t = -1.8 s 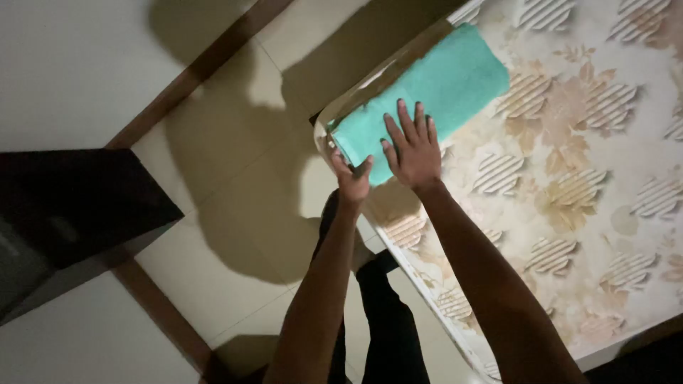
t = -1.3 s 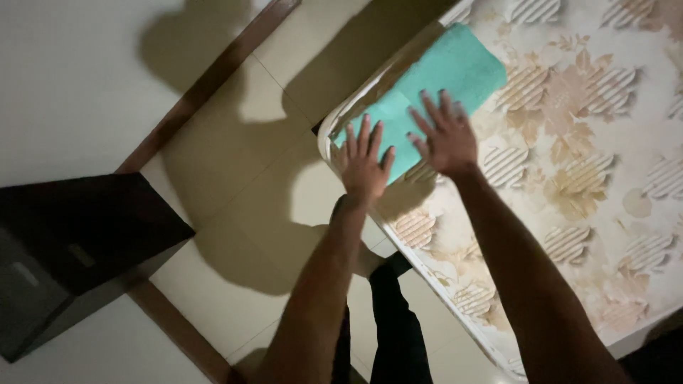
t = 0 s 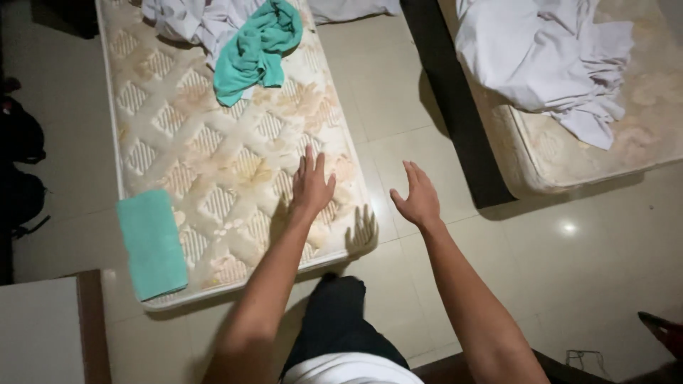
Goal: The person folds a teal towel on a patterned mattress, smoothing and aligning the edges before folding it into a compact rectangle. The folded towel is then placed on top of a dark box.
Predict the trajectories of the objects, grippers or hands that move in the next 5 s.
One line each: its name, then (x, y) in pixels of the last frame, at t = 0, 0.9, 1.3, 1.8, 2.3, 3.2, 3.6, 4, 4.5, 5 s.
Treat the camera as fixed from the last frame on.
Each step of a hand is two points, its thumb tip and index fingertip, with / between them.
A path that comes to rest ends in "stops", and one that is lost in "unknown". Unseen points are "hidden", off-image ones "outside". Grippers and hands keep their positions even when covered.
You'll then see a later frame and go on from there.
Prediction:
large teal towel: (256, 49) (256, 49) (256, 49) (256, 49) (303, 63) (343, 91) (331, 109) (341, 103) (341, 115) (340, 113)
left hand: (334, 177)/(323, 155) (340, 97)/(323, 85) (331, 87)/(321, 91) (326, 82)/(316, 85) (316, 80)/(291, 72) (326, 97)/(313, 112) (320, 96)/(310, 116) (322, 100)/(312, 121) (361, 104)/(332, 110) (331, 99)/(323, 115)
right hand: (392, 193)/(405, 162) (388, 78)/(381, 48) (382, 50)/(370, 31) (345, 61)/(337, 47) (333, 45)/(349, 9) (347, 71)/(338, 65) (345, 104)/(345, 103) (351, 98)/(346, 93) (339, 85)/(334, 92) (360, 115)/(344, 103)

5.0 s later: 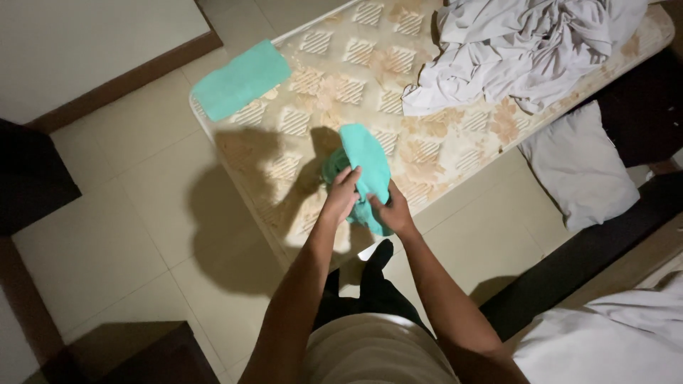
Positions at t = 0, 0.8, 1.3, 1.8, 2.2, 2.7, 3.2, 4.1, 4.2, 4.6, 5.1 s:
large teal towel: (363, 176) (360, 174) (363, 179) (361, 175) (358, 172) (356, 173) (367, 180) (362, 180) (352, 178) (321, 181) (328, 171)
left hand: (365, 157)/(355, 161) (371, 199)/(384, 170) (371, 160)/(371, 171) (367, 194)/(350, 156) (369, 165)/(343, 147) (366, 169)/(346, 155) (375, 202)/(370, 188) (274, 217)/(262, 215) (276, 218)/(265, 216) (324, 205)/(319, 205) (344, 206)/(343, 210)
right hand: (370, 196)/(378, 178) (403, 162)/(394, 169) (365, 203)/(384, 162) (399, 165)/(393, 161) (380, 186)/(373, 185) (376, 181)/(374, 174) (420, 146)/(421, 145) (503, 118)/(503, 118) (487, 114)/(489, 115) (369, 179)/(373, 186) (353, 190)/(349, 194)

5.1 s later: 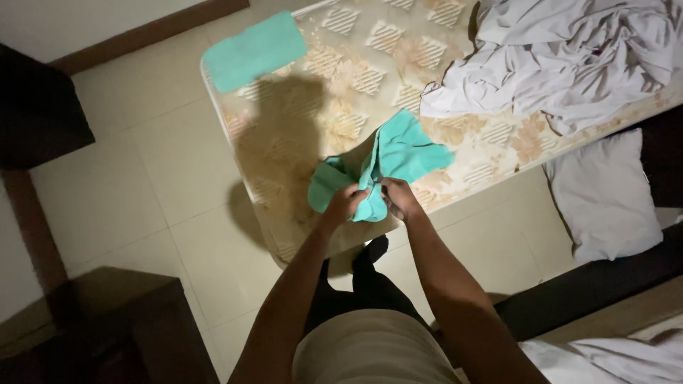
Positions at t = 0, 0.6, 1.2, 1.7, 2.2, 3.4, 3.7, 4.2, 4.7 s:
large teal towel: (382, 165) (383, 165) (381, 179) (383, 180) (375, 179) (397, 134) (408, 117) (397, 109) (403, 141)
left hand: (369, 195)/(366, 198) (322, 147)/(321, 150) (267, 123)/(269, 131) (264, 145)/(260, 127) (276, 170)/(275, 153) (278, 82)/(264, 66) (285, 53)/(265, 34) (273, 43)/(270, 30) (298, 96)/(299, 101)
right hand: (380, 180)/(375, 183) (453, 179)/(440, 174) (530, 181)/(523, 184) (533, 184)/(529, 188) (489, 217)/(493, 197) (576, 124)/(557, 117) (595, 110)/(578, 102) (600, 113)/(578, 96) (547, 119)/(572, 116)

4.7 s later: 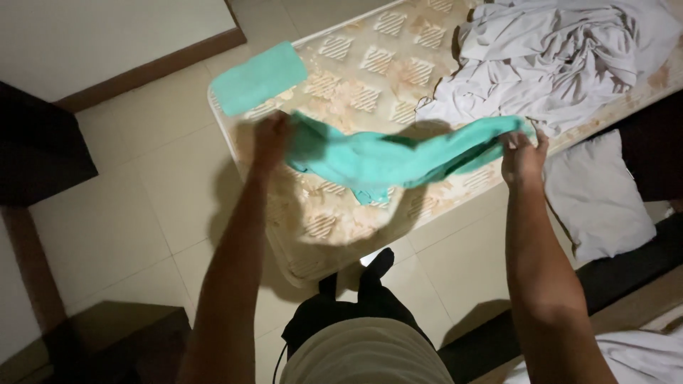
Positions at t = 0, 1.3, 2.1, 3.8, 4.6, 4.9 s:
large teal towel: (390, 160) (384, 159) (365, 178) (398, 183) (381, 196) (377, 206)
left hand: (288, 123)/(289, 127) (377, 164)/(375, 164) (375, 165)/(364, 152) (309, 210)/(302, 206) (318, 197)/(311, 190) (356, 204)/(348, 204)
right hand: (522, 132)/(545, 129) (393, 171)/(393, 170) (375, 172)/(371, 166) (499, 118)/(494, 120) (454, 148)/(457, 138) (353, 205)/(349, 189)

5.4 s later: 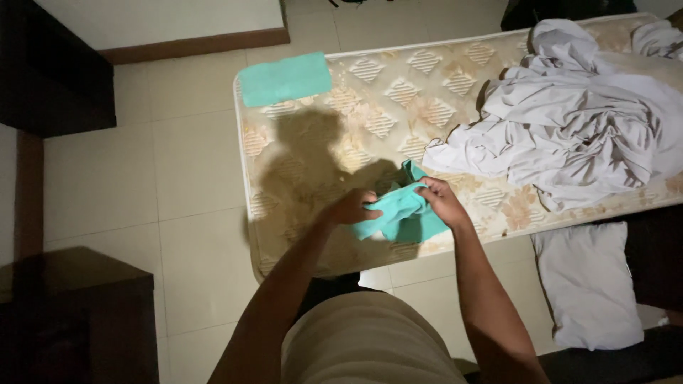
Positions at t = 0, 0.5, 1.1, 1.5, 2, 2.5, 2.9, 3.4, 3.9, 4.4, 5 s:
left hand: (381, 217)/(368, 211) (363, 206)/(359, 207) (388, 235)/(390, 231) (402, 224)/(409, 218) (407, 203)/(406, 194) (405, 200)/(404, 193) (401, 195)/(403, 189) (403, 197)/(403, 192) stops
right hand: (415, 191)/(415, 196) (438, 199)/(437, 202) (430, 194)/(433, 182) (411, 202)/(409, 185) (418, 200)/(416, 188) (415, 199)/(412, 191) (410, 198)/(408, 190) (410, 199)/(412, 191) (415, 203)/(412, 192) (416, 202)/(413, 192) (409, 202)/(412, 190)

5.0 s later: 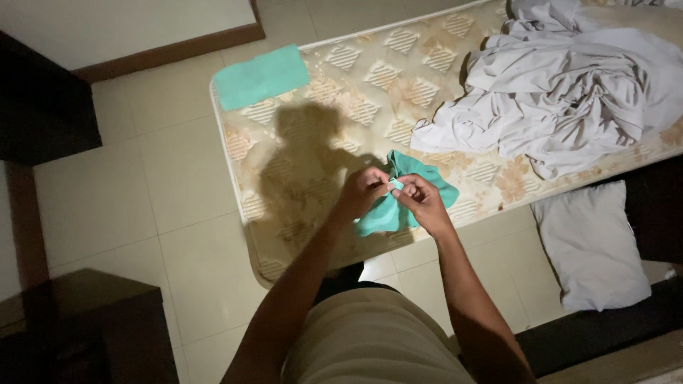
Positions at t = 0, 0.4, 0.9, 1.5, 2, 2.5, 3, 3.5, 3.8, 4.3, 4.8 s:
large teal towel: (401, 201) (399, 200) (402, 199) (407, 201) (407, 203) (419, 211) (422, 203) (408, 198) (393, 206) (387, 211) (397, 205)
left hand: (387, 191)/(387, 186) (387, 187)/(385, 182) (384, 190)/(383, 186) (397, 196)/(399, 190) (408, 208)/(406, 195) (393, 230)/(374, 220) (347, 216)/(329, 219) (334, 211)/(328, 195) (417, 197)/(419, 170) (430, 200)/(425, 193) (410, 225)/(387, 216)
right hand: (396, 193)/(397, 180) (392, 198)/(400, 182) (405, 194)/(404, 195) (404, 197)/(402, 183) (422, 194)/(420, 187) (484, 188)/(483, 181) (548, 164)/(544, 168) (493, 162)/(490, 158) (447, 179)/(444, 171) (439, 193)/(436, 184) (461, 189)/(458, 180)

